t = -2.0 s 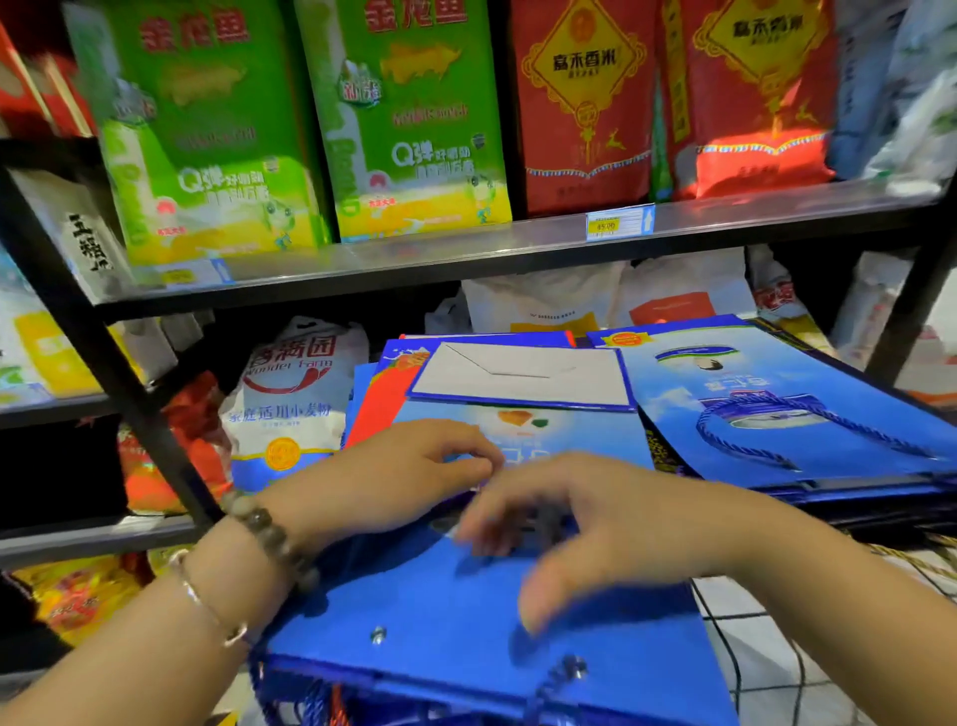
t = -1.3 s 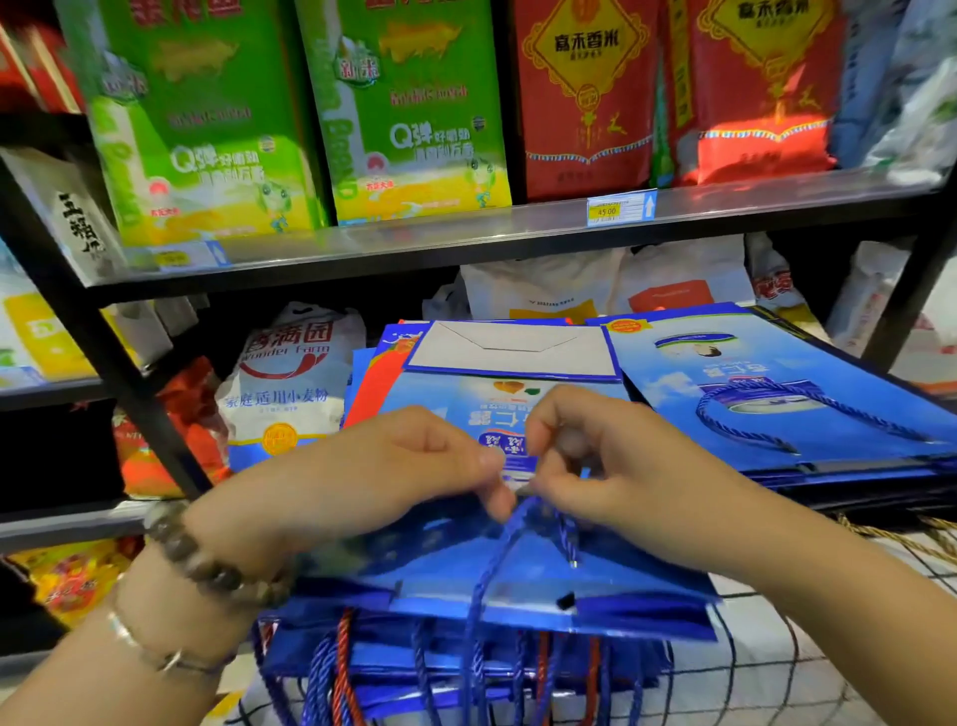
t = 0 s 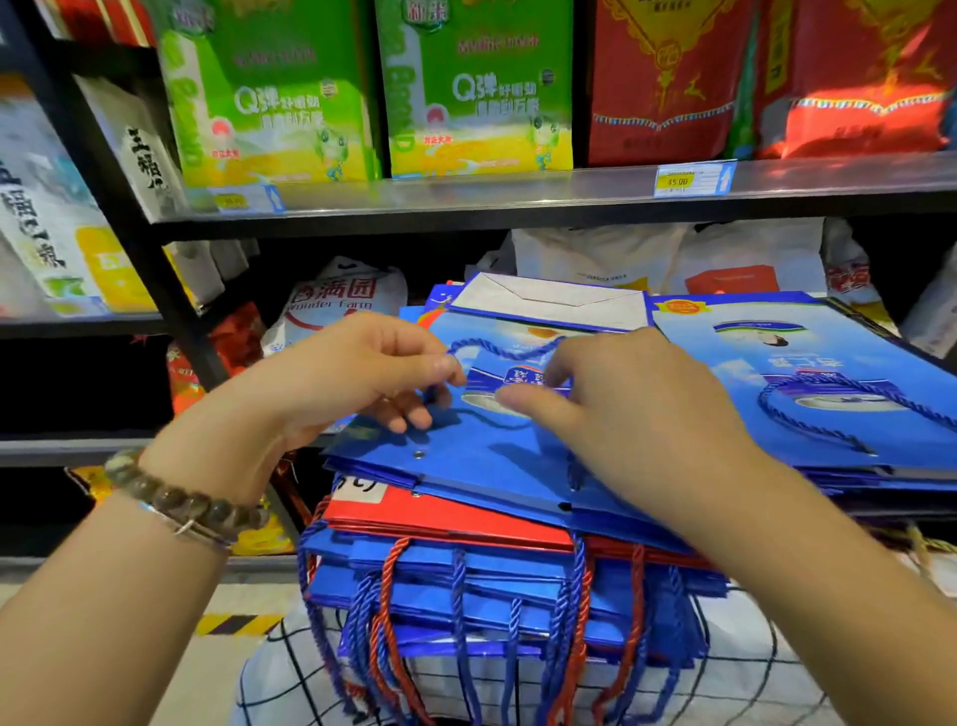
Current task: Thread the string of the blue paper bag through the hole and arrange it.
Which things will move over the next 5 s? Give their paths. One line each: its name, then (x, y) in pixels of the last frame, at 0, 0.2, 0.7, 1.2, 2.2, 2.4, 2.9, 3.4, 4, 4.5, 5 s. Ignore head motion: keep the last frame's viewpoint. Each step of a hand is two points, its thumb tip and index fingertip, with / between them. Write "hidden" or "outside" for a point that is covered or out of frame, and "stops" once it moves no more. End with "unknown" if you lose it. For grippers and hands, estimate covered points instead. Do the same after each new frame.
blue paper bag with rope handles: (523, 397) (523, 405) (542, 419) (539, 417) (546, 410) (541, 410) (560, 422) (562, 414) (501, 290) (578, 183) (509, 354)
left hand: (451, 372)/(455, 391) (439, 404)/(443, 391) (473, 469)/(476, 456) (477, 464)/(481, 451) (492, 471)/(502, 471) (534, 500)/(539, 496) (545, 480)/(550, 459) (460, 380)/(461, 378) (472, 288)/(533, 271) (593, 444)/(543, 297) (507, 453)/(478, 375)
right hand: (503, 382)/(551, 387) (413, 498)/(441, 460) (499, 529)/(502, 512) (502, 533)/(502, 516) (522, 438)/(522, 463) (539, 451)/(536, 478) (540, 510)/(532, 518) (560, 491)/(538, 486) (507, 366)/(507, 317) (660, 291)/(675, 280) (522, 497)/(579, 509)

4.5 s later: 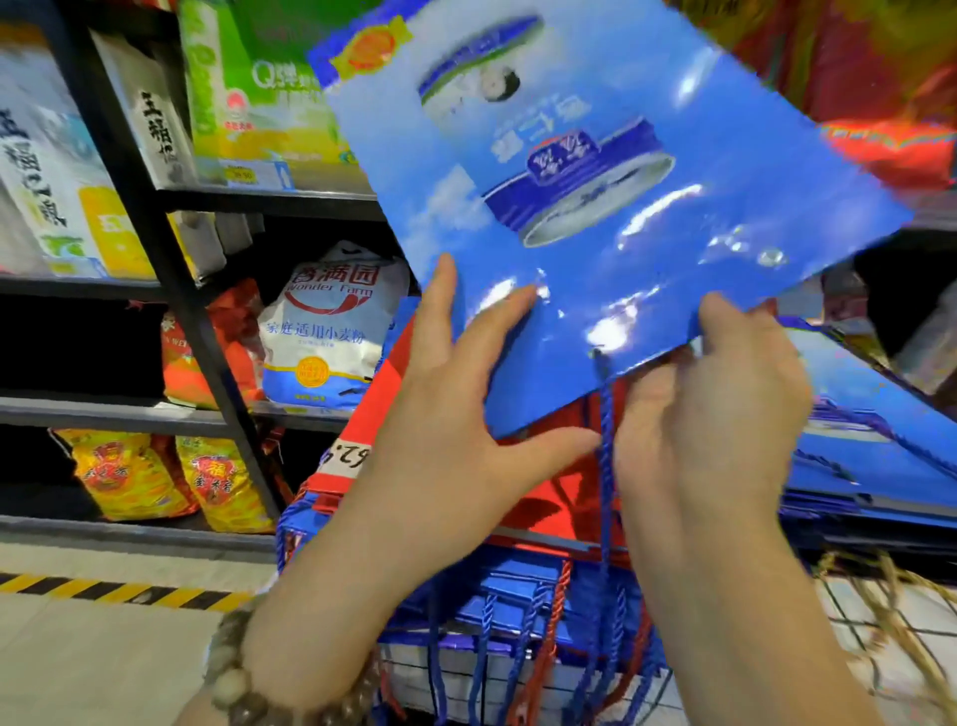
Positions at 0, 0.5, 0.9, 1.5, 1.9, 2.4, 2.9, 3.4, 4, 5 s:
blue paper bag with rope handles: (591, 187) (505, 352) (473, 363) (485, 380) (487, 379) (470, 386) (469, 382) (463, 376) (478, 375) (509, 381)
left hand: (581, 447)/(546, 297) (495, 449)/(474, 370) (428, 491)/(444, 388) (507, 357)/(504, 387) (530, 303)/(533, 339) (568, 494)/(559, 426) (556, 465)/(546, 438) (539, 459)/(502, 486) (550, 480)/(535, 515) (476, 343)/(462, 361)
right hand: (661, 302)/(678, 292) (507, 493)/(562, 510) (487, 396)/(512, 434) (577, 288)/(564, 357) (574, 422)/(568, 434) (571, 456)/(567, 444) (543, 449)/(541, 460) (565, 453)/(513, 408) (572, 449)/(549, 393) (602, 434)/(610, 455)

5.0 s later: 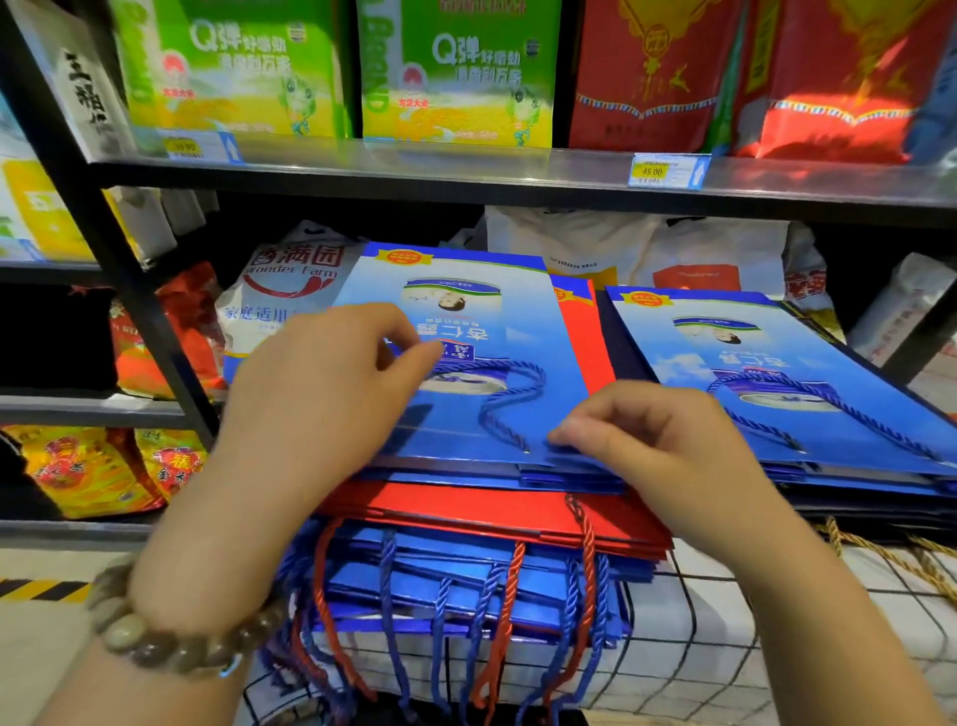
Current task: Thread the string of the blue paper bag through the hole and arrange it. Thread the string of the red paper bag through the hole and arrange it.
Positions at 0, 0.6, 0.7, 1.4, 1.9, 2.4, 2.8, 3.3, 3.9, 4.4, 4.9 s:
blue paper bag with rope handles: (456, 359) (460, 341) (514, 313) (762, 387) (749, 388) (733, 379) (742, 373) stops
red paper bag with rope handles: (478, 509) (478, 509) (478, 509) (478, 509) (478, 509) (478, 509) (478, 509) (474, 395) (459, 393) (412, 417) (387, 429)
left hand: (425, 321)/(412, 340) (386, 289)/(360, 278) (425, 260)/(400, 251) (694, 381)/(656, 356) (806, 440)/(758, 385) (787, 447)/(751, 406) (695, 356)/(662, 322) (493, 409)/(494, 348) (537, 415)/(525, 453) (502, 310)/(494, 353) (422, 444)/(417, 451)
right hand: (554, 412)/(562, 432) (558, 327)/(599, 347) (614, 301)/(627, 305) (857, 398)/(883, 383) (770, 394)/(781, 365) (759, 409)/(769, 385) (725, 343)/(712, 309) (550, 540)/(538, 535) (548, 409)/(542, 410) (420, 481)/(474, 486) (432, 333)/(436, 360)

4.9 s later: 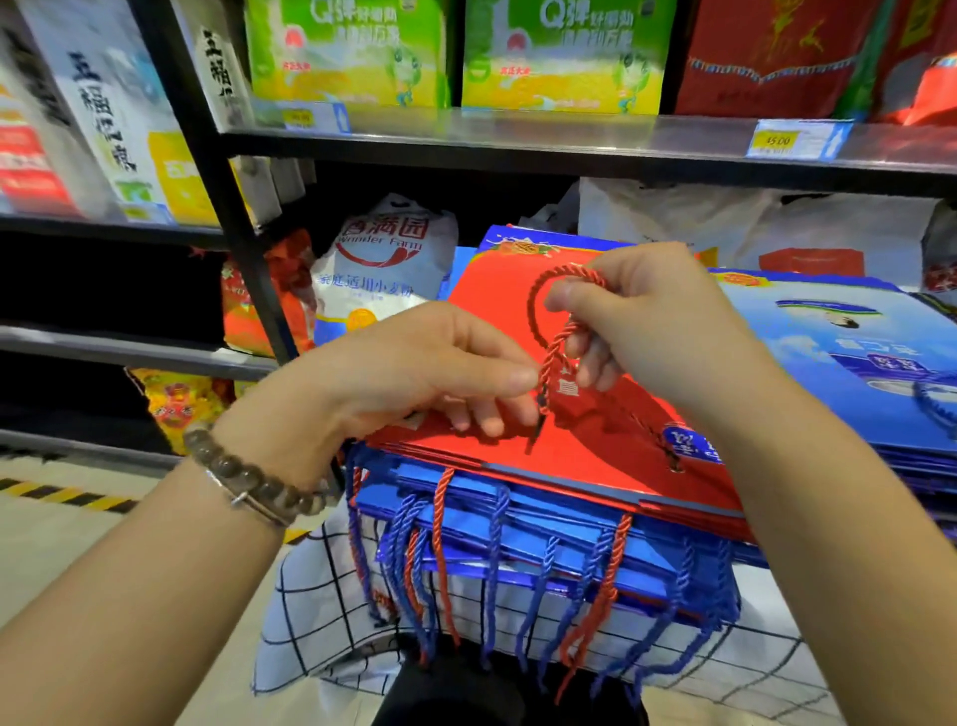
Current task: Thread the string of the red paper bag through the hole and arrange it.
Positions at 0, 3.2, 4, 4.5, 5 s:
red paper bag with rope handles: (561, 374) (598, 371) (604, 372) (601, 369) (577, 249)
right hand: (554, 298)/(557, 325) (590, 430)/(568, 434) (584, 442)/(564, 448) (592, 435)/(572, 437) (601, 280)/(580, 258)

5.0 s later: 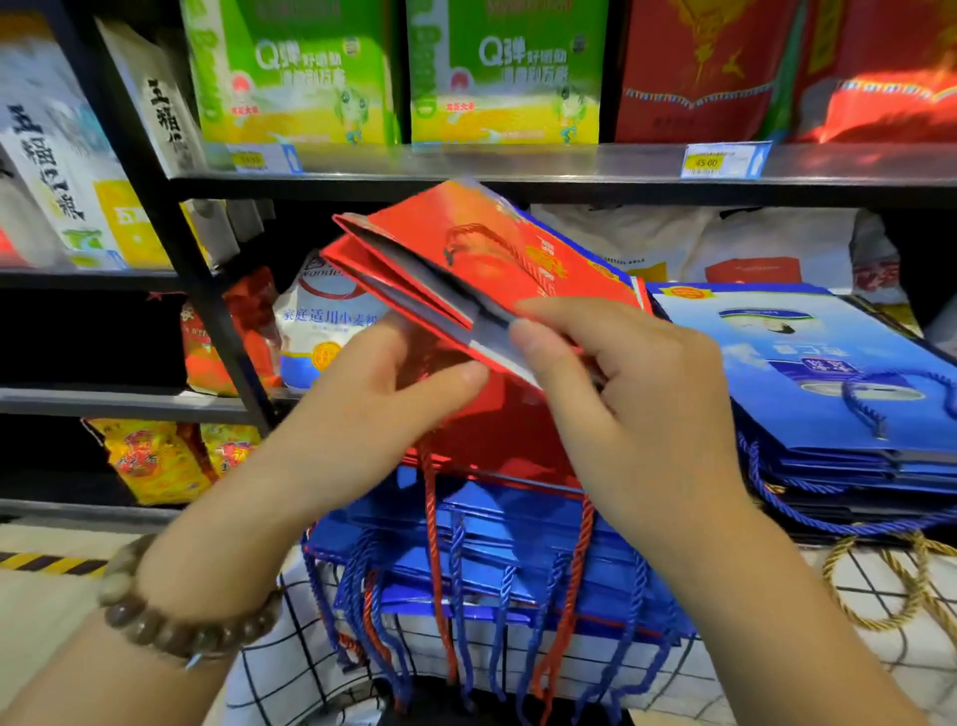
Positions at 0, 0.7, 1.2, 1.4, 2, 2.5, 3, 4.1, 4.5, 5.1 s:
red paper bag with rope handles: (501, 284) (521, 325) (518, 353) (515, 357) (523, 365) (518, 363) (523, 369) (522, 370) (525, 361) (540, 357)
left hand: (492, 389)/(504, 331) (520, 427)/(538, 360) (535, 481)/(551, 427) (466, 401)/(432, 420) (499, 310)/(504, 338) (511, 358)/(502, 395) (468, 392)/(448, 418) (491, 394)/(466, 434) (502, 402)/(480, 441) (479, 370)/(461, 401)
right hand: (518, 316)/(505, 292) (560, 401)/(556, 365) (531, 431)/(538, 440) (624, 323)/(616, 344) (455, 441)/(485, 447) (489, 396)/(501, 417) (519, 475)/(516, 425) (488, 424)/(485, 421) (476, 424)/(473, 420) (497, 445)/(512, 444)

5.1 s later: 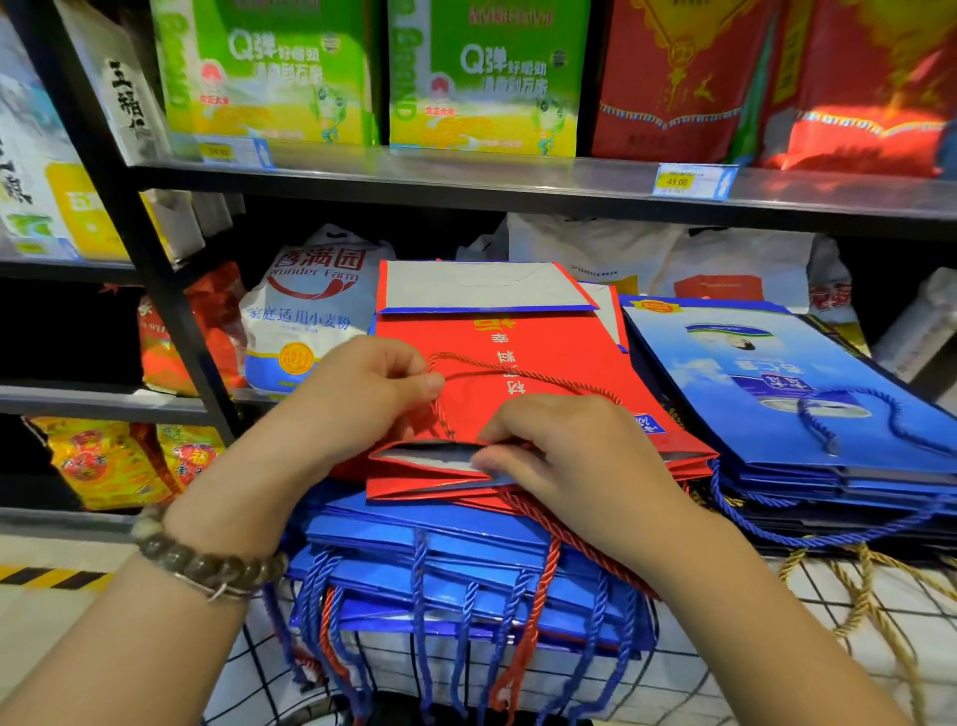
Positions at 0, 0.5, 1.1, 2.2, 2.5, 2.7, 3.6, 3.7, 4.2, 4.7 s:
red paper bag with rope handles: (508, 374) (498, 371) (600, 325) (808, 392) (783, 396) (777, 398) (800, 392) stops
red paper bag with rope handles: (609, 314) (609, 314) (609, 314) (609, 314) (609, 314) (609, 314) (504, 388) (502, 392) (499, 387) (503, 383)
left hand: (449, 381)/(430, 412) (409, 350)/(381, 331) (502, 295)/(483, 267) (829, 436)/(779, 402) (808, 464)/(764, 422) (808, 465)/(768, 427) (505, 434)/(516, 449) (521, 441)/(514, 476) (543, 482)/(513, 498) (494, 372)/(493, 400)
right hand: (465, 459)/(480, 458) (589, 358)/(626, 358) (674, 307)/(731, 324) (811, 393)/(806, 381) (788, 432)/(785, 397) (786, 437)/(778, 406) (526, 490)/(522, 493) (531, 437)/(534, 444) (536, 411)/(548, 394) (470, 463)/(553, 481)

